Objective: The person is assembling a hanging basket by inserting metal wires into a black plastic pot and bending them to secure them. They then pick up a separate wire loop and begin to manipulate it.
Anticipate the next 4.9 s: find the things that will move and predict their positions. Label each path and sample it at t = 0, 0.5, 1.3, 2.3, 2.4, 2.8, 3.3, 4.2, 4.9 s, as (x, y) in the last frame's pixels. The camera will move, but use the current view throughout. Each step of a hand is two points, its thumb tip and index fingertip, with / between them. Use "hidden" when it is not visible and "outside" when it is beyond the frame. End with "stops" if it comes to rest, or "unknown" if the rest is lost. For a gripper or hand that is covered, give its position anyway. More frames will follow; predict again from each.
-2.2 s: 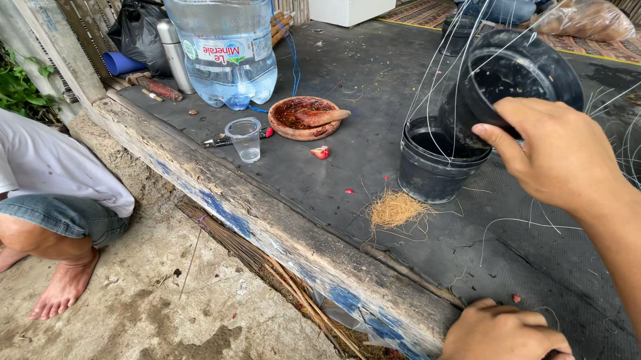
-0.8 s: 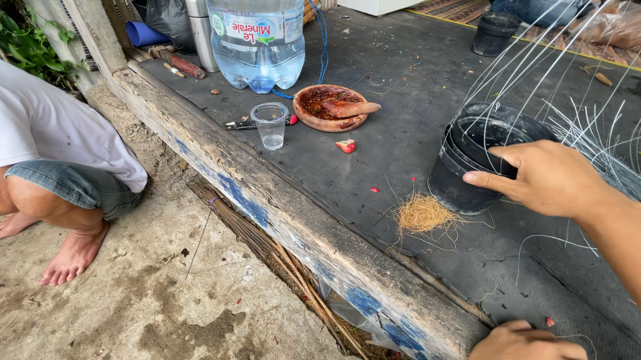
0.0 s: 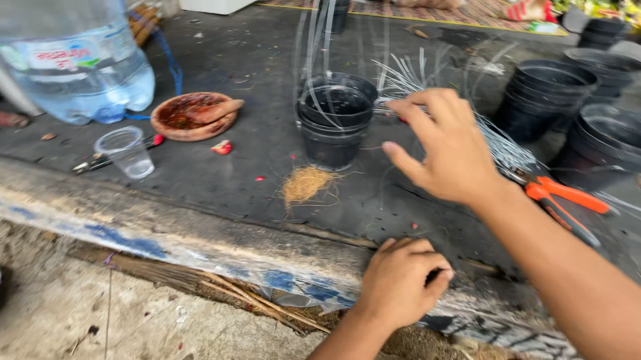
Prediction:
black plastic pot: (611, 130) (611, 130) outside (411, 194) (412, 198) (390, 219) (412, 206) (449, 204) (501, 200)
black plastic pot: (591, 162) (591, 162) (635, 125) (437, 221) (438, 229) (412, 238) (446, 230) (489, 238) (505, 242)
looped metal wire hanger: hidden hidden (615, 188) (615, 188) (615, 188) (615, 188) (615, 188) (613, 184) outside
left hand: (448, 277)/(443, 275) (459, 278)/(454, 278) (461, 276)/(455, 278) (411, 232)/(411, 221) (409, 239)/(412, 230) (392, 245)/(393, 246) (434, 242)/(425, 233) (478, 253)/(468, 245) (550, 252)/(547, 238)
right hand: (395, 148)/(400, 109) (582, 206)/(588, 206) outside (407, 250)/(447, 155) (410, 256)/(448, 158) (405, 281)/(432, 168) (478, 266)/(521, 156) (598, 189)/(595, 184) outside

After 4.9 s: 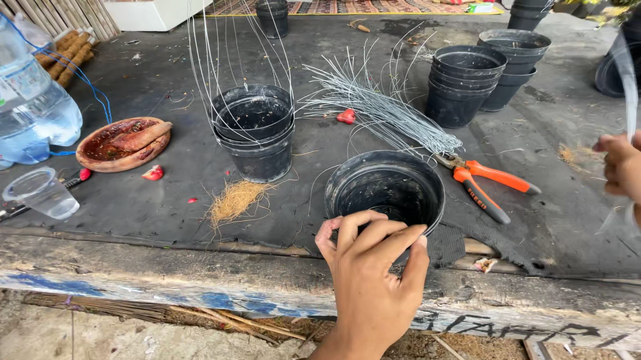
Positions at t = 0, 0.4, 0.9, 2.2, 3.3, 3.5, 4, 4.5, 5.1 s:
black plastic pot: (385, 198) (388, 195) (368, 189) (372, 211) (367, 225) stops
looped metal wire hanger: (629, 100) (456, 83) (341, 138) hidden (246, 249) (289, 309) (278, 305) (240, 309) (277, 335)
left hand: (427, 242)/(424, 229) (424, 228)/(423, 216) (375, 228)/(370, 216) (355, 237)/(354, 234) (288, 302)/(294, 292) (306, 331)/(315, 322) (241, 301)/(246, 291) (186, 280)/(190, 277) (167, 289)/(178, 310)
right hand: (586, 142)/(585, 138) (435, 232)/(450, 188) (394, 253)/(429, 202) unknown

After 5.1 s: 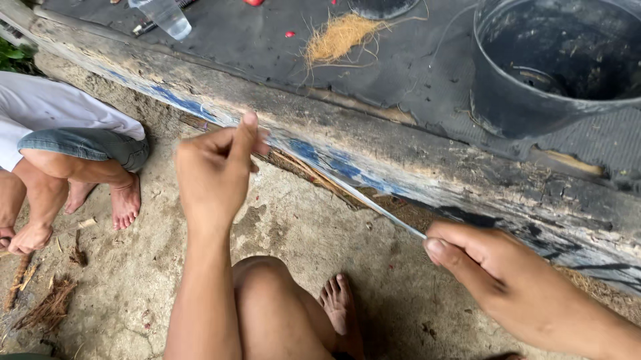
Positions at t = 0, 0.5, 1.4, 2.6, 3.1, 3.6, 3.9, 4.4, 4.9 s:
looped metal wire hanger: (356, 195) (432, 275) (496, 187) (519, 187) (504, 180) (507, 185) (504, 187) (513, 208) (525, 219)
left hand: (249, 115)/(261, 141) (412, 277)/(417, 277) (489, 231)/(496, 214) (501, 189)/(502, 179) (478, 181)/(485, 175) (492, 181)/(495, 170) (485, 181)/(486, 175) (489, 195)/(492, 190) (496, 215)/(505, 222)
right hand: (429, 258)/(425, 267) (462, 320)/(452, 279) (500, 204)/(484, 196) (529, 196)/(532, 179) (527, 194)/(527, 177) (526, 194)/(522, 181) (522, 199)/(519, 191) (544, 227)/(526, 214) (551, 227)/(531, 210)

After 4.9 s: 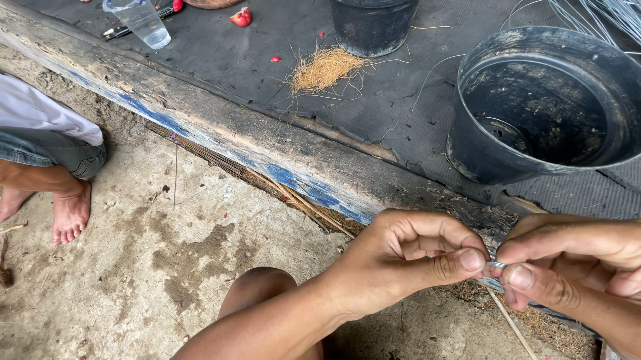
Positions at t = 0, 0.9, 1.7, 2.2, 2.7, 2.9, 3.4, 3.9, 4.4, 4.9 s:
looped metal wire hanger: (495, 265) (499, 234) (484, 245) (508, 295) (545, 101) (547, 102) outside (435, 38) (341, 125) (370, 194)
left hand: (471, 262)/(478, 268) (449, 234)/(460, 231) (423, 260)/(435, 255) (465, 320)/(474, 302) (467, 298)/(472, 281) (465, 271)/(471, 256) (524, 91)/(524, 81) outside (338, 131)/(385, 141) (370, 217)/(380, 218)
right hand: (516, 272)/(499, 254) (530, 262)/(512, 242) (538, 262)/(537, 256) (540, 305)/(539, 287) (583, 227)/(610, 161) (484, 286)/(487, 262) outside (563, 242)/(560, 240) (421, 252)/(414, 242) (379, 248)/(377, 252)

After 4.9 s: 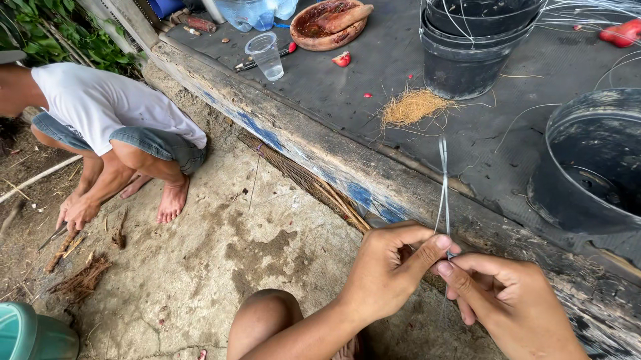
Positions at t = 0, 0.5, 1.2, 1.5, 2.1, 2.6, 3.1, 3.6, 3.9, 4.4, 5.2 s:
looped metal wire hanger: (446, 225) (449, 232) (446, 232) (446, 230) (436, 238) (424, 236) (404, 228) (378, 220) (381, 245) (416, 250) (419, 244)
left hand: (447, 245)/(456, 247) (440, 252)/(442, 251) (444, 255)/(440, 256) (445, 254)/(441, 256) (440, 255)/(436, 256) (424, 243)/(421, 240) (396, 224)/(392, 227) (362, 209)/(360, 215) (356, 222)/(363, 218) (411, 264)/(413, 260) (406, 260)/(409, 252)
right hand: (447, 278)/(444, 282) (446, 279)/(443, 271) (450, 274)/(448, 266) (451, 273)/(449, 266) (452, 270)/(451, 262) (440, 277)/(438, 267) (435, 308)/(429, 301) (421, 315)/(427, 321) (426, 312)/(431, 315) (432, 288)/(427, 278) (438, 286)/(432, 276)

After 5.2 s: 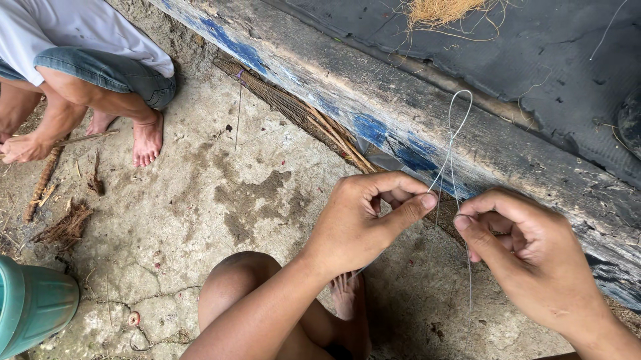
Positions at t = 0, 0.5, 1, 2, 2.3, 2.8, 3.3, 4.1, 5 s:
left hand: (433, 207)/(437, 197) (435, 226)/(454, 211) (440, 221)/(452, 200) (426, 210)/(440, 188) (416, 206)/(435, 179) (427, 213)/(441, 185) (438, 209)/(445, 195) (438, 202)/(453, 195) (452, 189)/(452, 192)
right hand: (463, 233)/(455, 221) (455, 237)/(454, 233) (458, 231)/(452, 223) (464, 222)/(467, 210) (464, 220)/(467, 211) (453, 228)/(455, 218) (444, 231)/(447, 219) (447, 221)/(440, 209) (443, 226)/(454, 222)

